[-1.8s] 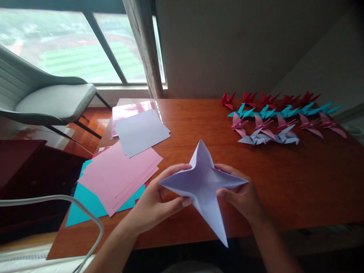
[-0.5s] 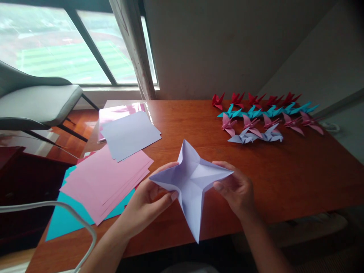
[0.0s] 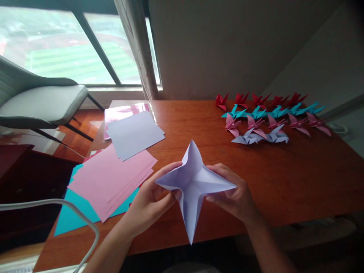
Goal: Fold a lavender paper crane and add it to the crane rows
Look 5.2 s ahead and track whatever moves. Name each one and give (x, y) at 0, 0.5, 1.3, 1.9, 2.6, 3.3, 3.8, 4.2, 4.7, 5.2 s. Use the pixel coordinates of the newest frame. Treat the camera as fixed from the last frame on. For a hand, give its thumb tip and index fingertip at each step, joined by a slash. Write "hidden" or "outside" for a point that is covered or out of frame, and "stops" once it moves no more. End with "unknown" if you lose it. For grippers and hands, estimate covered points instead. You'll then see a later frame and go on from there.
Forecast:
left hand: (182, 190)/(182, 165) (183, 190)/(185, 165) (175, 183)/(174, 160) (178, 186)/(178, 168) (185, 197)/(186, 169) (185, 196)/(186, 169) (187, 198)/(188, 171) (186, 197)/(191, 173) (187, 197)/(190, 173) (184, 198)/(188, 172)
right hand: (205, 198)/(204, 171) (203, 194)/(203, 166) (209, 191)/(208, 166) (210, 190)/(210, 165) (206, 194)/(205, 169) (203, 191)/(202, 172) (202, 191)/(201, 181) (201, 189)/(201, 182) (201, 189)/(201, 181) (204, 189)/(204, 184)

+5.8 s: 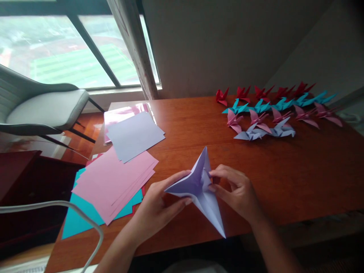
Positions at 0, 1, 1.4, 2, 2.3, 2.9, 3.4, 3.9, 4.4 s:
lavender origami paper: (199, 187) (201, 182) (203, 184) (204, 181) (204, 180) (204, 179) stops
left hand: (190, 201)/(192, 174) (182, 194)/(182, 168) (181, 193)/(184, 167) (178, 192)/(180, 169) (177, 188)/(174, 161) (171, 183)/(172, 165) (152, 170)/(164, 170) (158, 172)/(161, 187) (165, 185)/(170, 164)
right hand: (208, 187)/(207, 180) (215, 192)/(213, 165) (219, 192)/(216, 166) (223, 186)/(221, 165) (222, 185)/(220, 163) (221, 185)/(221, 158) (221, 185)/(220, 165) stops

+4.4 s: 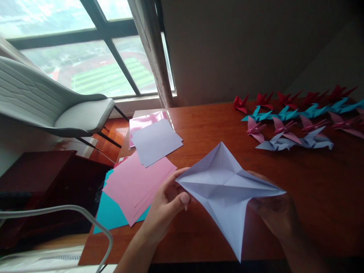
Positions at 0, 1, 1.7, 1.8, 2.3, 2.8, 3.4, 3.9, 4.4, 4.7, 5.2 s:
lavender origami paper: (225, 188) (223, 189) (223, 186) (224, 185) (221, 184) (220, 186) (218, 196) (221, 202) (224, 204) (224, 203) (217, 202)
left hand: (190, 192)/(192, 170) (200, 201)/(199, 186) (206, 209)/(204, 179) (208, 211)/(207, 180) (208, 208)/(206, 177) (207, 201)/(203, 172) (208, 200)/(210, 185) (212, 205)/(213, 198) (218, 219)/(217, 194) (218, 225)/(218, 193) (209, 201)/(208, 193)
right hand: (245, 197)/(244, 175) (261, 197)/(236, 166) (229, 181)/(235, 162) (229, 180)/(233, 164) (229, 182)/(236, 163) (248, 204)/(236, 174) (227, 199)/(225, 192) (223, 199)/(223, 196) (224, 197)/(226, 192) (226, 195)/(230, 191) (222, 204)/(225, 197)

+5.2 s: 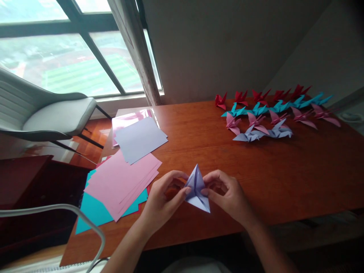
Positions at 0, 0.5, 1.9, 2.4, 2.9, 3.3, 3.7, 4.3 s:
lavender origami paper: (197, 190) (195, 190) (203, 195) (206, 194) (200, 185) (198, 185) (197, 186) (195, 189)
left hand: (189, 189)/(189, 182) (191, 192)/(193, 194) (190, 196)/(195, 191) (192, 200)/(200, 195) (192, 195)/(193, 198) (193, 195)/(195, 196) (195, 196)/(194, 195) (193, 196)/(196, 189)
right hand: (201, 191)/(204, 185) (202, 194)/(205, 193) (203, 198)/(200, 192) (202, 198)/(201, 192) (216, 183)/(215, 183) (211, 184)/(207, 185) (211, 185)/(208, 187) (208, 178)/(206, 182)

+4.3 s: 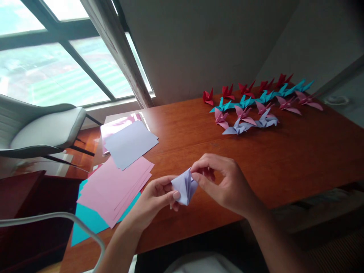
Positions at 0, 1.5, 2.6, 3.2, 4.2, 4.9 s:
lavender origami paper: (184, 187) (184, 186) (184, 184) (179, 175) (177, 172) (184, 187)
left hand: (183, 194)/(188, 187) (184, 193)/(188, 179) (182, 193)/(186, 175) (180, 184)/(177, 168) (182, 187)/(176, 186) (185, 190)/(177, 203)
right hand: (194, 175)/(193, 179) (193, 174)/(190, 176) (190, 167)/(188, 172) (188, 167)/(185, 167) (177, 178)/(177, 173) (180, 175)/(185, 180)

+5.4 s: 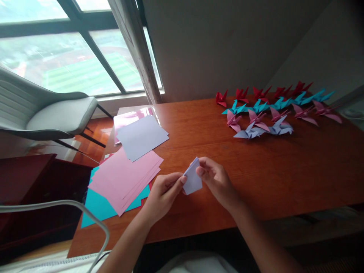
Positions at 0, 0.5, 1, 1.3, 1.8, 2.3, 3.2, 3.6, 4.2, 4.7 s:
lavender origami paper: (192, 177) (190, 166) (192, 170) (195, 181) (195, 194) (189, 177) (196, 190) (197, 197) (189, 176) (187, 170)
left hand: (188, 178)/(187, 194) (193, 181)/(189, 187) (193, 184)/(191, 187) (197, 191)/(194, 193) (196, 190)/(186, 205) (188, 177)/(187, 189) (193, 184)/(190, 196) (196, 188)/(187, 200) (190, 181)/(187, 190) (188, 178)/(187, 185)
right hand: (194, 168)/(191, 171) (193, 170)/(193, 174) (188, 178)/(189, 182) (195, 171)/(205, 184) (194, 173)/(197, 183) (190, 174)/(191, 182) (194, 171)/(197, 179) (194, 172)/(198, 184) (190, 174)/(190, 179) (191, 172)/(188, 176)

